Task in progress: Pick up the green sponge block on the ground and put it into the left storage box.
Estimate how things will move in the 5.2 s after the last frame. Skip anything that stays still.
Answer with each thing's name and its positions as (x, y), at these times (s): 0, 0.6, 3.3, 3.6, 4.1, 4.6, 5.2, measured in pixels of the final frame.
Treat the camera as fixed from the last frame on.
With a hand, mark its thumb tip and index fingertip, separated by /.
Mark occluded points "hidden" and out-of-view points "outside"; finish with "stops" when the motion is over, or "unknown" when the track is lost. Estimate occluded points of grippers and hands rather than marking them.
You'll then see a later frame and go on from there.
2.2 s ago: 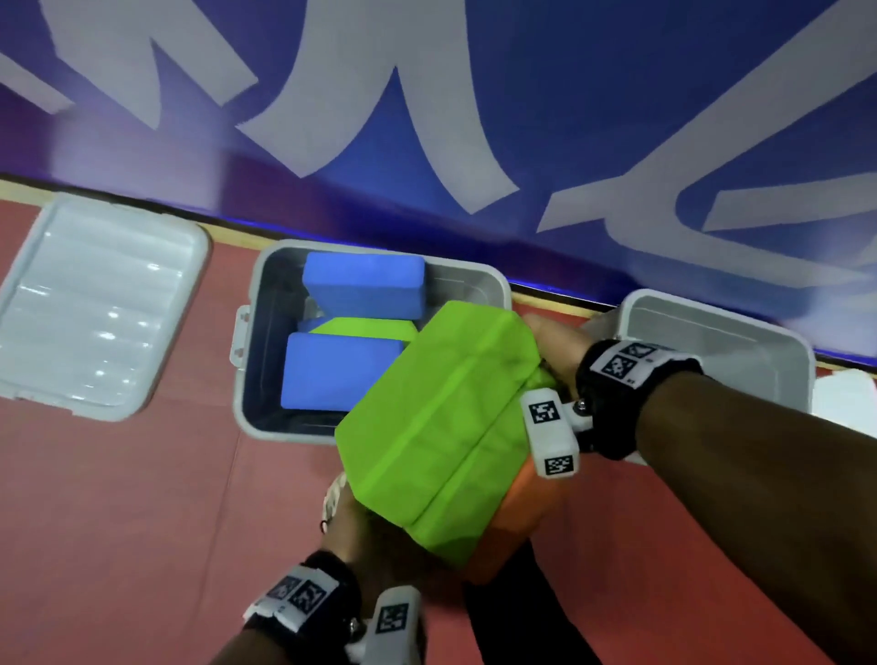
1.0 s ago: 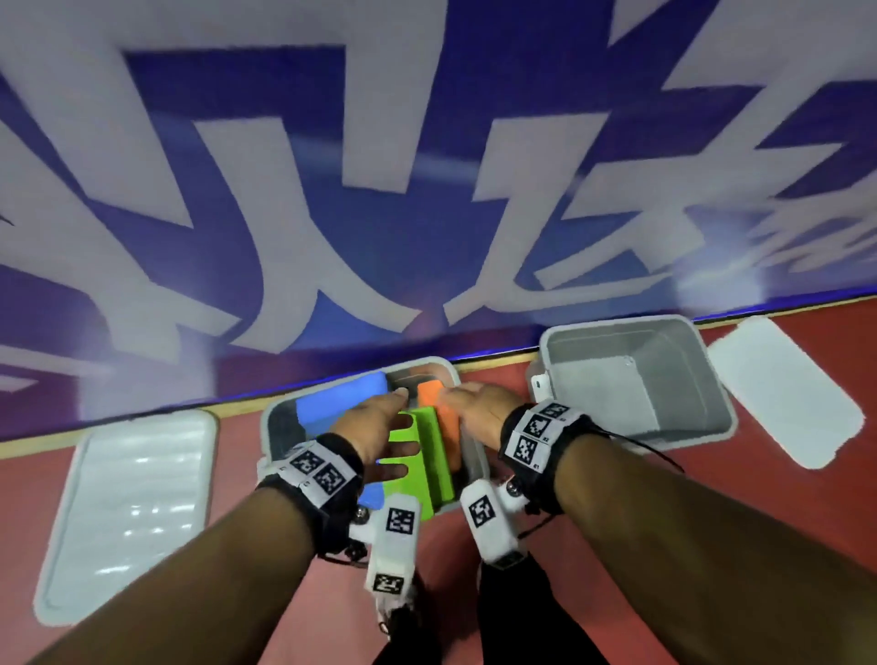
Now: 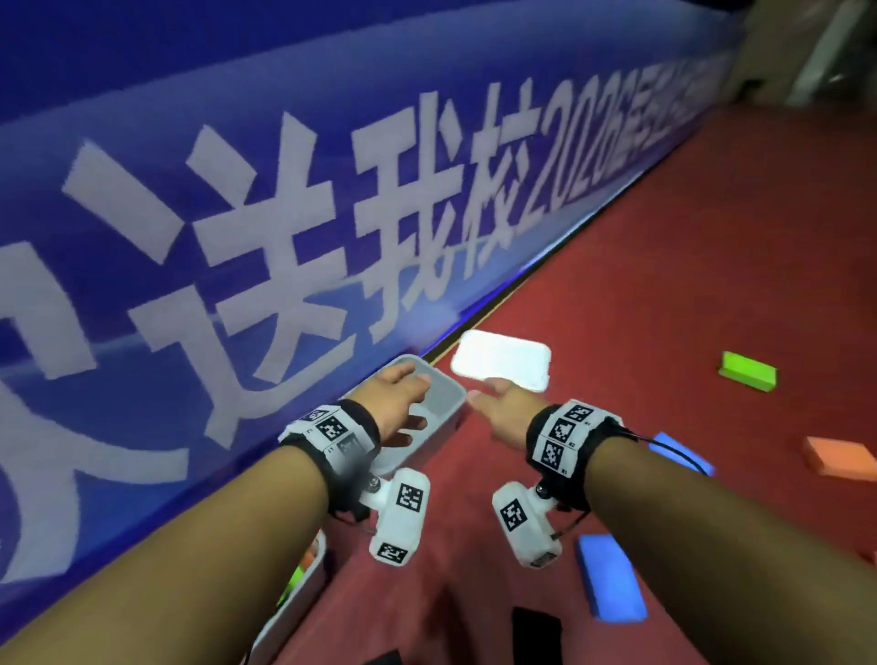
left hand: (426, 375)/(427, 364) outside outside outside outside outside outside
right hand: (465, 392)/(479, 380) outside outside outside outside outside outside

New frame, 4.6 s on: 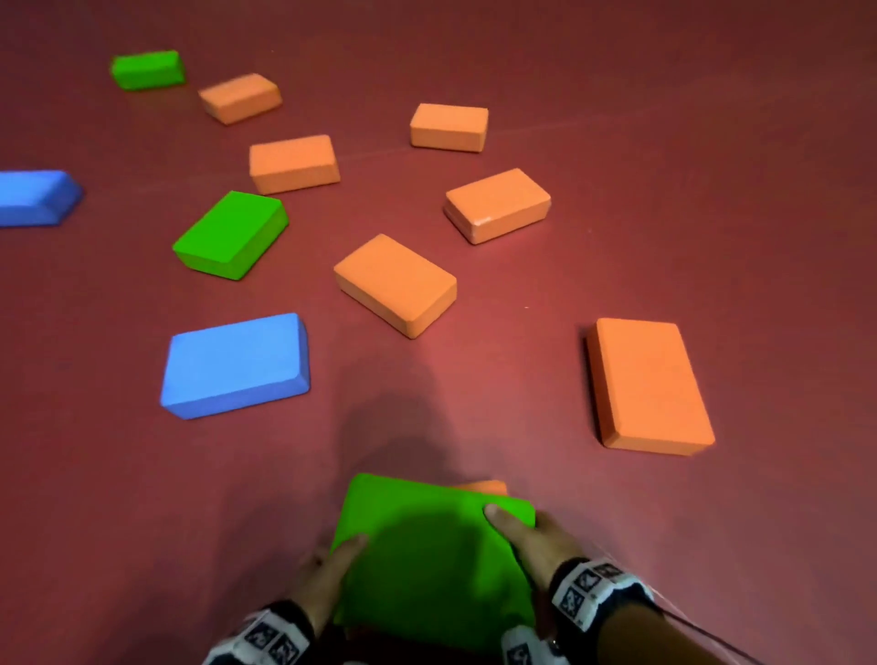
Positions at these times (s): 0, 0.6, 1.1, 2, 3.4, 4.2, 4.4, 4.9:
green sponge block: (433, 559) (302, 490) (76, 489) hidden hidden hidden hidden hidden
orange sponge block: (482, 487) (363, 387) (273, 314) hidden hidden hidden hidden hidden
left hand: (372, 527)/(364, 547) (17, 531)/(58, 522) unknown
right hand: (487, 511)/(498, 531) (222, 379)/(273, 443) unknown

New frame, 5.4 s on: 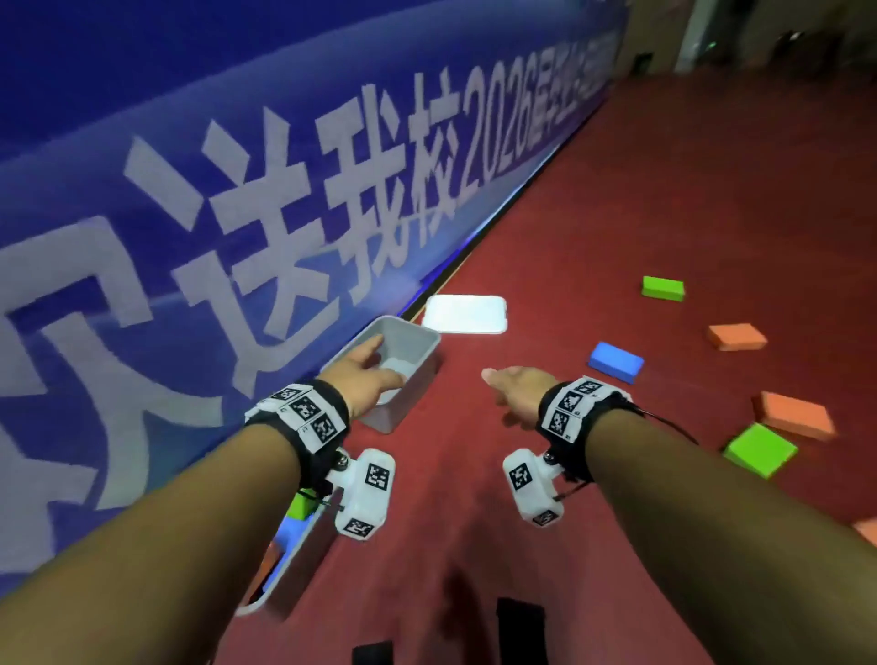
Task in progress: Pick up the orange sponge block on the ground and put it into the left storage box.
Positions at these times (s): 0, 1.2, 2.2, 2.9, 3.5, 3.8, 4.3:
orange sponge block: outside outside outside outside outside outside (533, 550)
left hand: (413, 379)/(382, 336) outside outside outside outside outside (778, 607)/(690, 603)
right hand: (482, 369)/(488, 390) outside outside outside outside outside (748, 550)/(714, 542)

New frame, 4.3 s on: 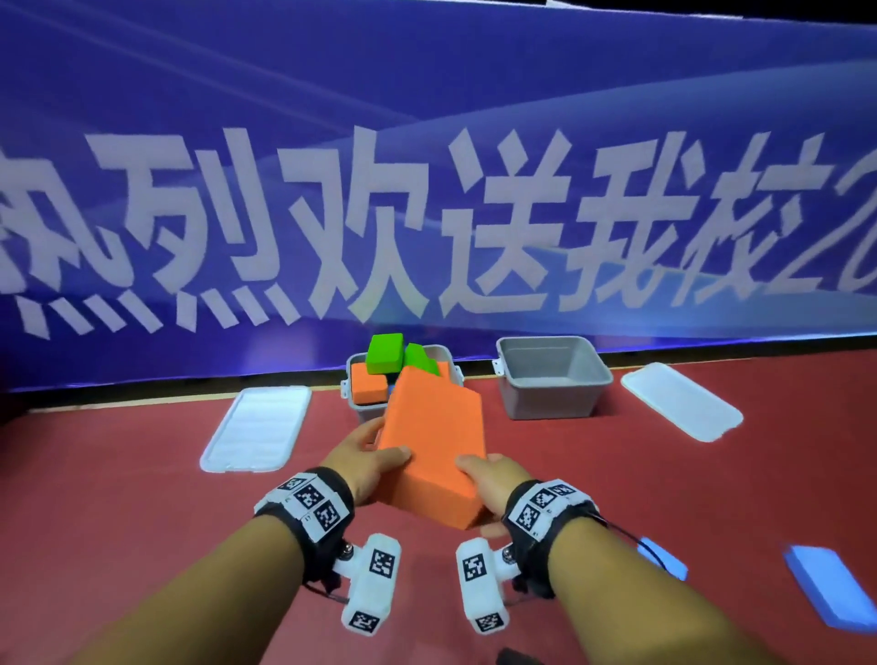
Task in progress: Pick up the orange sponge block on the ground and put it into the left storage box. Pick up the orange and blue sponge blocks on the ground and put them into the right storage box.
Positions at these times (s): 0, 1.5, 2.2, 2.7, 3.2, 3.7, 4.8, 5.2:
orange sponge block: (432, 444) (390, 342) (390, 342) hidden hidden hidden hidden hidden
left hand: (413, 452)/(392, 419) (371, 286)/(362, 286) (355, 258)/(357, 251) (405, 245)/(417, 232) (555, 418)/(596, 403) outside unknown
right hand: (452, 454)/(465, 467) (399, 292)/(402, 292) (389, 266)/(399, 266) (434, 255)/(452, 256) (595, 477)/(650, 493) outside unknown

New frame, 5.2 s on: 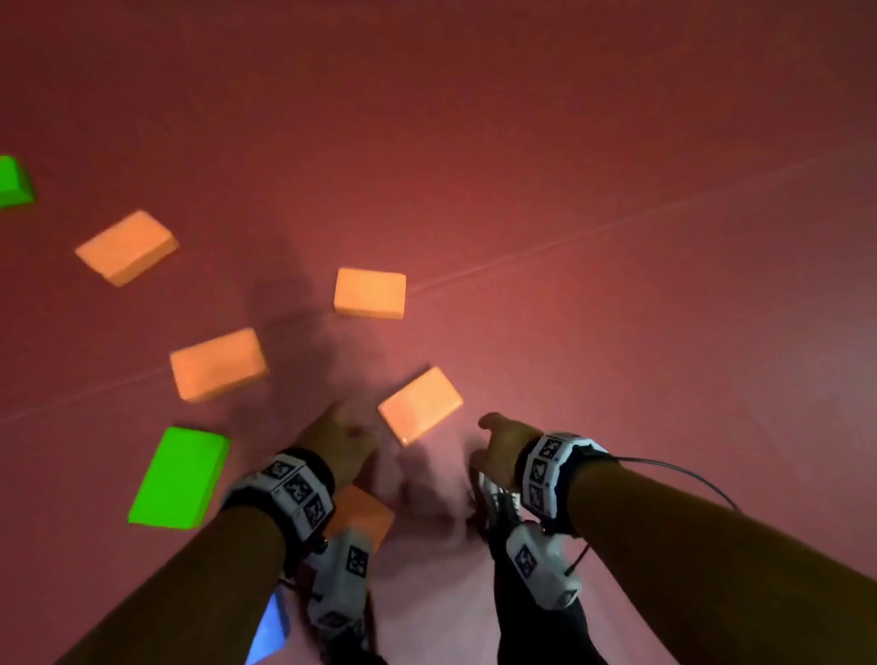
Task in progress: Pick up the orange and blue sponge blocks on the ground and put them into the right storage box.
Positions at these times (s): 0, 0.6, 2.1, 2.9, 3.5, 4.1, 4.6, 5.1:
glossy orange sponge block: (419, 404) (418, 403) (326, 493) (339, 502) (302, 506) (210, 632) (208, 643) (212, 641)
orange sponge block: (362, 516) (362, 516) (362, 516) (362, 516) (317, 562) (261, 618) hidden hidden
left hand: (383, 438)/(358, 412) (413, 418)/(396, 424) (304, 517)/(323, 515) (355, 526)/(366, 533) (267, 545)/(270, 548) outside outside outside
right hand: (472, 450)/(484, 415) (431, 404)/(452, 382) (335, 465)/(342, 465) (315, 478)/(312, 466) (313, 475)/(326, 476) (222, 602)/(219, 575) (212, 619)/(214, 575) (212, 623)/(211, 577)

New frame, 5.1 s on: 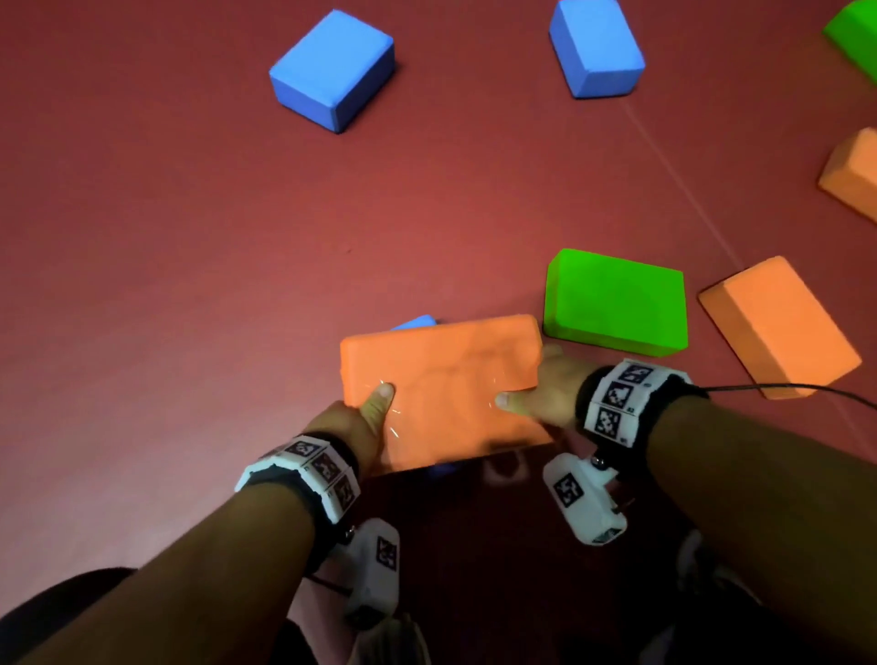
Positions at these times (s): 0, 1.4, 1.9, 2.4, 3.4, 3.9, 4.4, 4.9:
glossy orange sponge block: (445, 391) (416, 386) (449, 366) (450, 369) hidden hidden hidden hidden
orange sponge block: hidden (395, 496) (371, 322) (373, 319) hidden hidden hidden hidden
blue sponge block: (418, 324) (418, 324) (365, 377) (367, 380) hidden hidden hidden hidden
left hand: (384, 378)/(365, 432) (337, 392)/(327, 405) (389, 367)/(401, 394) (380, 377)/(354, 385) unknown
right hand: (481, 390)/(525, 371) (488, 364)/(485, 381) (495, 335)/(479, 366) (507, 332)/(484, 355) unknown

